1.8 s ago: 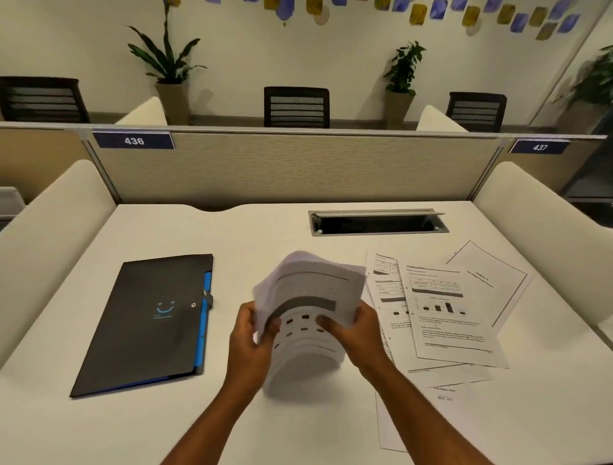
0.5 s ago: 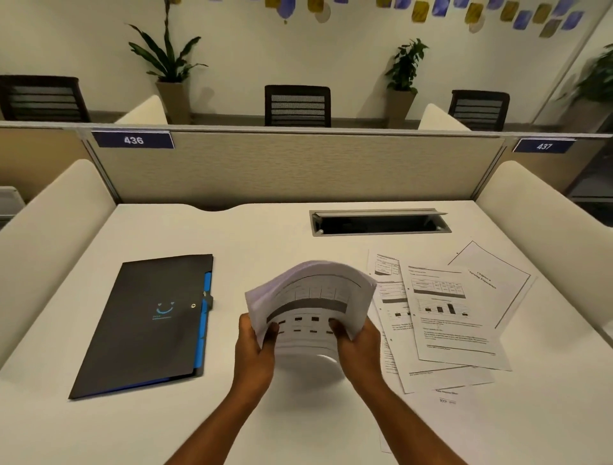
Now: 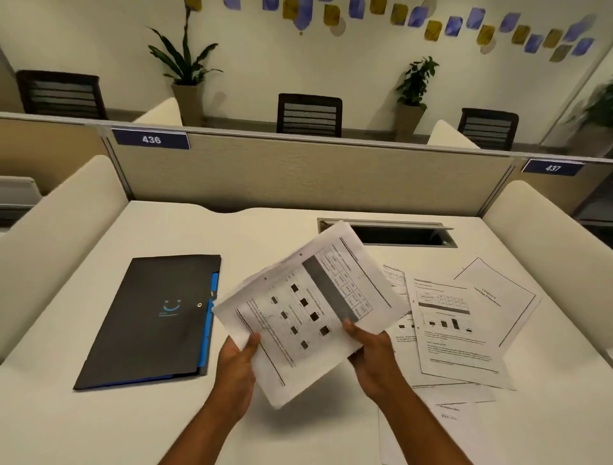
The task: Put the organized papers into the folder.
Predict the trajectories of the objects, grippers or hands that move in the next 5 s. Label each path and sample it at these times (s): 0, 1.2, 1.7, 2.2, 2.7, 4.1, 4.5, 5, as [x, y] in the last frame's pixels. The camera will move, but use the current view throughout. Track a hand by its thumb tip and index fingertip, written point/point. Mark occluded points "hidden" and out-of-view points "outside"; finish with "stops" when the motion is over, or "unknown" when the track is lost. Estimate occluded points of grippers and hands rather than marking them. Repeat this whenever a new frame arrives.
stack of printed papers: [308, 313] [296, 318] [302, 318] [299, 333] [330, 306] [329, 382] stops
bunch of loose printed sheets: [448, 336] [448, 336] [448, 336] [448, 336] [448, 336] [465, 329] [446, 336] [445, 358]
left hand: [260, 334]/[257, 319] [239, 330]/[228, 317] [246, 323]/[242, 313] [243, 317]/[236, 308] [279, 331]/[261, 320] [292, 378]/[285, 372] [293, 376]/[287, 371] [288, 374]/[283, 368]
right hand: [345, 323]/[354, 304] [343, 329]/[357, 316] [347, 323]/[360, 310] [355, 322]/[379, 305] [351, 318]/[364, 306] [399, 363]/[434, 332] [414, 395]/[420, 355] [423, 407]/[418, 384]

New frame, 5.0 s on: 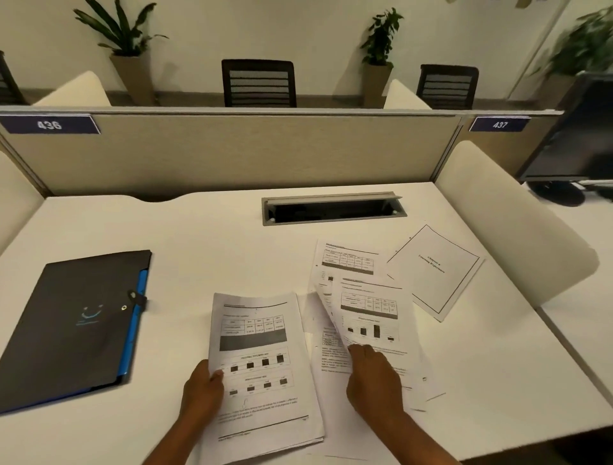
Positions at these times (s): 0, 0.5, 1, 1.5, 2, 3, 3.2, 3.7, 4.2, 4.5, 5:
stack of printed papers: [259, 374] [236, 377] [240, 380] [250, 373] [256, 356] [280, 307] [273, 285] [281, 286] [275, 309] [280, 315] [281, 309]
bunch of loose printed sheets: [372, 337] [358, 350] [287, 327] [258, 358] [259, 344] hidden hidden hidden hidden hidden hidden
left hand: [217, 371]/[215, 364] [194, 370]/[195, 363] [199, 372]/[202, 366] [223, 368]/[210, 359] [231, 360]/[221, 338] [246, 309]/[235, 298] [239, 299]/[216, 276] [244, 295]/[240, 277] [226, 303]/[216, 292] [228, 317]/[227, 307] [241, 319]/[237, 306]
right hand: [356, 386]/[351, 364] [309, 403]/[352, 352] [284, 370]/[289, 334] [292, 352]/[320, 340] [285, 349]/[321, 330] [297, 300]/[315, 279] [308, 284]/[329, 264] [307, 283]/[325, 260] [306, 296]/[327, 279] [311, 299]/[332, 287] [300, 309]/[317, 293]

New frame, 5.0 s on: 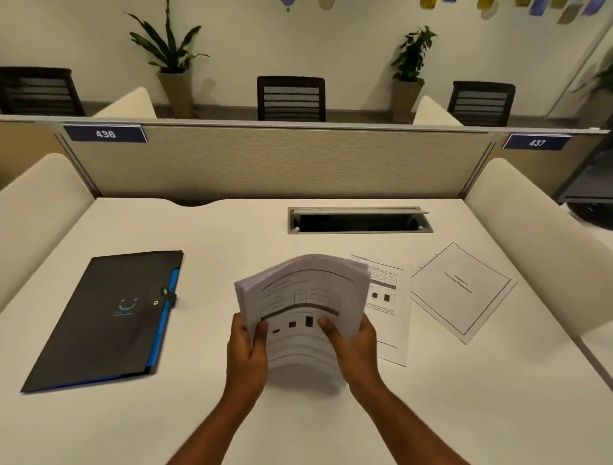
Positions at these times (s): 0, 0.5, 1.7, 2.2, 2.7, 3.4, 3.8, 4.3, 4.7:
stack of printed papers: [303, 314] [314, 299] [288, 312] [289, 320] [304, 299] [285, 314] [276, 340] [270, 357] [278, 357]
sheet with table and bar chart: [385, 306] [385, 306] [385, 306] [385, 306] [385, 306] [385, 306] [385, 306] [369, 304] [353, 297]
left hand: [264, 321]/[261, 308] [265, 317]/[226, 295] [232, 325]/[221, 313] [239, 337]/[227, 325] [258, 328]/[251, 319] [247, 331]/[250, 315] [234, 345]/[237, 340] [229, 365]/[227, 357] [237, 364]/[235, 356]
right hand: [321, 316]/[338, 302] [341, 296]/[353, 288] [336, 320]/[345, 306] [334, 329]/[345, 316] [337, 313]/[345, 302] [316, 332]/[319, 318] [336, 318]/[348, 306] [347, 344]/[363, 317] [361, 332]/[352, 314]

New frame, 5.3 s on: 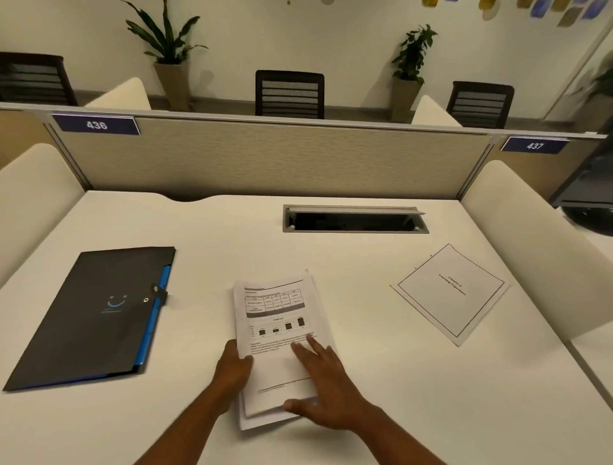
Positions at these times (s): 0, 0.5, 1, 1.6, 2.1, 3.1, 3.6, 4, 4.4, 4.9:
stack of printed papers: [283, 347] [309, 345] [319, 352] [316, 354] [313, 359] [316, 296] [317, 302] [315, 300] [319, 297] [314, 318]
bordered chapter title page: [452, 290] [461, 289] [455, 302] [419, 302] [324, 337] hidden hidden hidden hidden hidden
left hand: [251, 355]/[246, 342] [271, 355]/[266, 338] [280, 364]/[275, 344] [279, 366]/[277, 350] [283, 335]/[287, 345] [275, 286]/[276, 277] [276, 298]/[277, 292] [274, 306]/[275, 300] [264, 313]/[259, 301] [252, 311]/[248, 298]
right hand: [287, 401]/[295, 344] [403, 323]/[414, 305] [387, 333]/[415, 313] [408, 337]/[397, 321] [318, 395]/[307, 371] [338, 289]/[352, 275] [337, 298]/[344, 298] [331, 310]/[335, 308] [323, 323]/[328, 309] [356, 313]/[361, 301]

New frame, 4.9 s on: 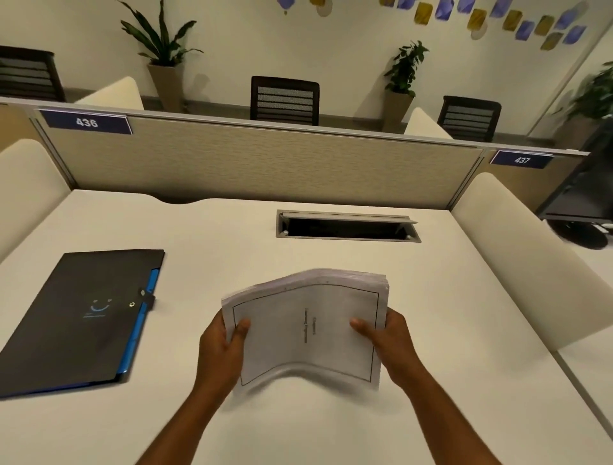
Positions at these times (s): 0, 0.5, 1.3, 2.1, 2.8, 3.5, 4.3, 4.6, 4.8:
stack of printed papers: [308, 325] [302, 311] [308, 314] [330, 307] [326, 307] [329, 310] [358, 306] [373, 314] [378, 340]
left hand: [245, 318]/[241, 304] [249, 326]/[245, 319] [257, 328]/[245, 315] [268, 330]/[236, 316] [284, 309]/[288, 310] [288, 327]/[294, 317] [318, 330]/[321, 322] [328, 331]/[329, 327] [335, 357]/[338, 360]
right hand: [351, 321]/[356, 308] [343, 325]/[348, 315] [348, 330]/[353, 326] [362, 305]/[371, 293] [351, 314]/[358, 309] [356, 326]/[365, 323] [378, 325]/[384, 319] [402, 333]/[403, 320] [413, 360]/[414, 347]

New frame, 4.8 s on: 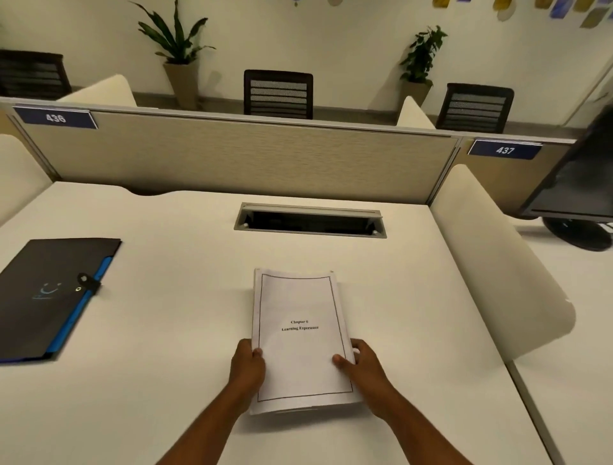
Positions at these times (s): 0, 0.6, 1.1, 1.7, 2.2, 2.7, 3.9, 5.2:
stack of printed papers: [302, 336] [313, 333] [322, 312] [323, 318] [332, 339] stops
black and blue smiley folder: [45, 297] [45, 297] [45, 297] [45, 297] [45, 297] [45, 297] [45, 297] [67, 305]
left hand: [253, 350]/[257, 354] [270, 345]/[275, 337] [273, 316]/[278, 310] [282, 330]/[281, 327] [288, 345]/[285, 352] [278, 334]/[283, 330] [252, 335]/[253, 325] [7, 306]/outside
right hand: [334, 358]/[341, 346] [344, 333]/[348, 327] [352, 321]/[362, 307] [358, 344]/[359, 335] [367, 356]/[373, 350] [376, 336]/[377, 333] [339, 331]/[337, 327] [68, 285]/[101, 285]

